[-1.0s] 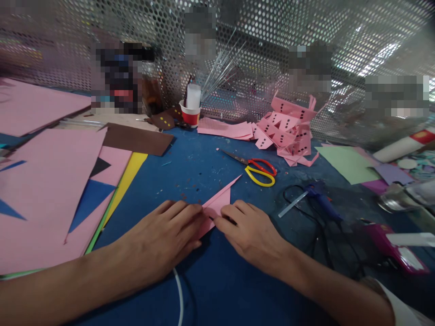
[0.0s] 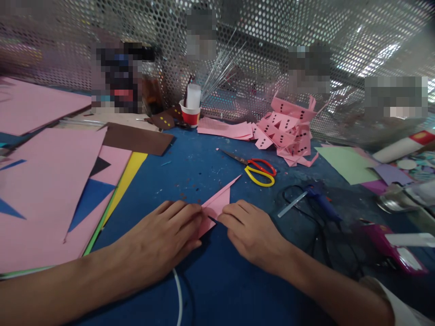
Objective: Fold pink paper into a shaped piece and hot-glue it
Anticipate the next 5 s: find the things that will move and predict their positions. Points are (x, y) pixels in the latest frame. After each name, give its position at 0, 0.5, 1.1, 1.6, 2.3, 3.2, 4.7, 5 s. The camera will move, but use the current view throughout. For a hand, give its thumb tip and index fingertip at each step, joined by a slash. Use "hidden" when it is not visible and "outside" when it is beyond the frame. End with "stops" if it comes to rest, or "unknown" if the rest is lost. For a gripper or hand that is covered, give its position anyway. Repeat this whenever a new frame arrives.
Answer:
right hand: (229, 224)/(218, 221) (223, 224)/(209, 217) (221, 223)/(208, 215) (226, 225)/(213, 219) (230, 225)/(219, 223) (228, 223)/(216, 223) (231, 222)/(223, 225) (231, 207)/(218, 196)

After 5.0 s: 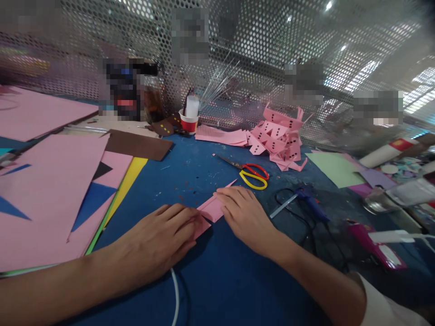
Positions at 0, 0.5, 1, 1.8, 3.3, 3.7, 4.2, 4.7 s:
folded pink paper piece: (205, 214) (205, 213) (200, 209) (215, 205) (208, 223) stops
left hand: (194, 238)/(199, 232) (190, 235)/(207, 227) (183, 232)/(201, 221) (195, 222)/(203, 217) (196, 226)/(195, 232) (196, 220)/(197, 227) stops
right hand: (225, 208)/(214, 198) (223, 200)/(216, 196) (216, 191)/(213, 193) (240, 211)/(237, 206) (213, 218)/(208, 221) (211, 221)/(208, 222) stops

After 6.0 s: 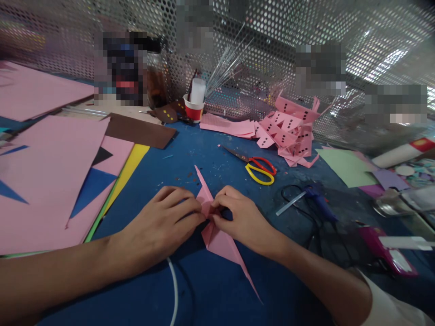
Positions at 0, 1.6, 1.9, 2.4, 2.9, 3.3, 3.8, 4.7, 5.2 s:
left hand: (200, 221)/(204, 221) (195, 227)/(194, 230) (194, 226)/(191, 231) (190, 226)/(194, 228) unknown
right hand: (215, 215)/(211, 214) (217, 216)/(211, 213) (218, 215)/(212, 213) (211, 216)/(212, 214) (206, 216)/(212, 212) (206, 212)/(211, 211) (215, 216)/(211, 211) (221, 202)/(214, 201) (217, 211)/(222, 211)

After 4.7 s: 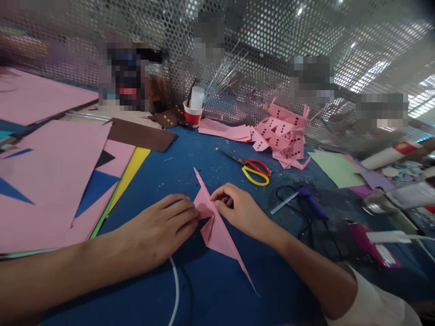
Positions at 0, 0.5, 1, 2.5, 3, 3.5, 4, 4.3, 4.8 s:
folded pink paper piece: (211, 216) (210, 216) (213, 213) (212, 216) (225, 190) (222, 193) (220, 190) (220, 192) (222, 195)
left hand: (190, 231)/(201, 224) (179, 226)/(202, 224) (198, 199)/(213, 197) (203, 199)/(214, 202) (199, 184)/(207, 172) (221, 200)/(218, 199) (219, 199)/(218, 197) (219, 201)/(216, 202) (219, 204)/(212, 209)
right hand: (219, 202)/(213, 201) (216, 211)/(221, 210) (220, 209)/(218, 209) (216, 210)/(220, 207) (232, 187)/(233, 190) (230, 191)/(232, 192) (228, 194)/(229, 185) (238, 191)/(225, 185) (235, 197)/(224, 197)

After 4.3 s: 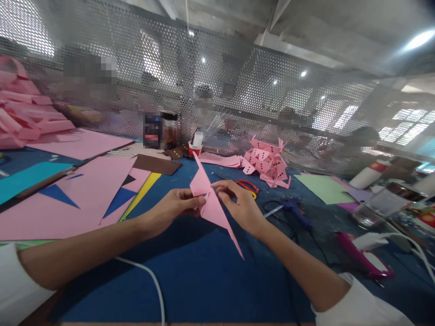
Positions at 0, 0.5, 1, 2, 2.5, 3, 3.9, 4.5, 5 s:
folded pink paper piece: (209, 194) (210, 196) (212, 191) (219, 193) (208, 194) (200, 197) (197, 198) stops
left hand: (208, 200)/(207, 204) (208, 201)/(203, 207) (205, 196)/(206, 200) (206, 199)/(204, 206) (201, 185)/(212, 203) (211, 212)/(207, 207) (210, 220)/(202, 212) (208, 225)/(202, 216) (208, 226)/(202, 216)
right hand: (222, 193)/(212, 188) (220, 198)/(211, 196) (224, 193)/(214, 190) (224, 186)/(223, 183) (219, 198)/(212, 197) (217, 214)/(207, 210) (212, 231)/(209, 227) stops

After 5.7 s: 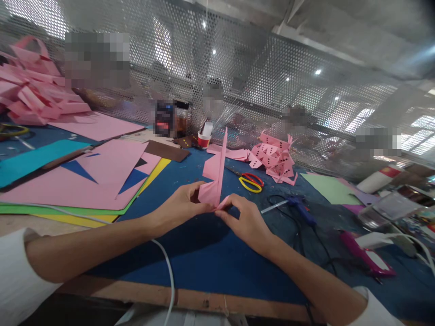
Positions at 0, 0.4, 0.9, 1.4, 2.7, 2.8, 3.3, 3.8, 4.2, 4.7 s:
folded pink paper piece: (215, 180) (216, 181) (216, 182) (222, 184) (219, 184) (219, 184) (220, 185) (219, 188) (220, 191) (222, 191)
left hand: (217, 206)/(218, 196) (221, 210)/(216, 202) (217, 204)/(212, 203) (220, 211)/(221, 201) (220, 215)/(219, 202) (219, 216)/(218, 201) (219, 214)/(218, 203) (218, 219)/(217, 208) (218, 222)/(218, 209) (220, 225)/(217, 218)
right hand: (217, 212)/(219, 211) (219, 212)/(221, 213) (214, 213)/(218, 209) (218, 208)/(222, 205) (216, 209)/(221, 209) (215, 210)/(221, 209) (216, 208)/(220, 210) (219, 207)/(221, 210) (220, 203)/(224, 207) (221, 202)/(227, 207)

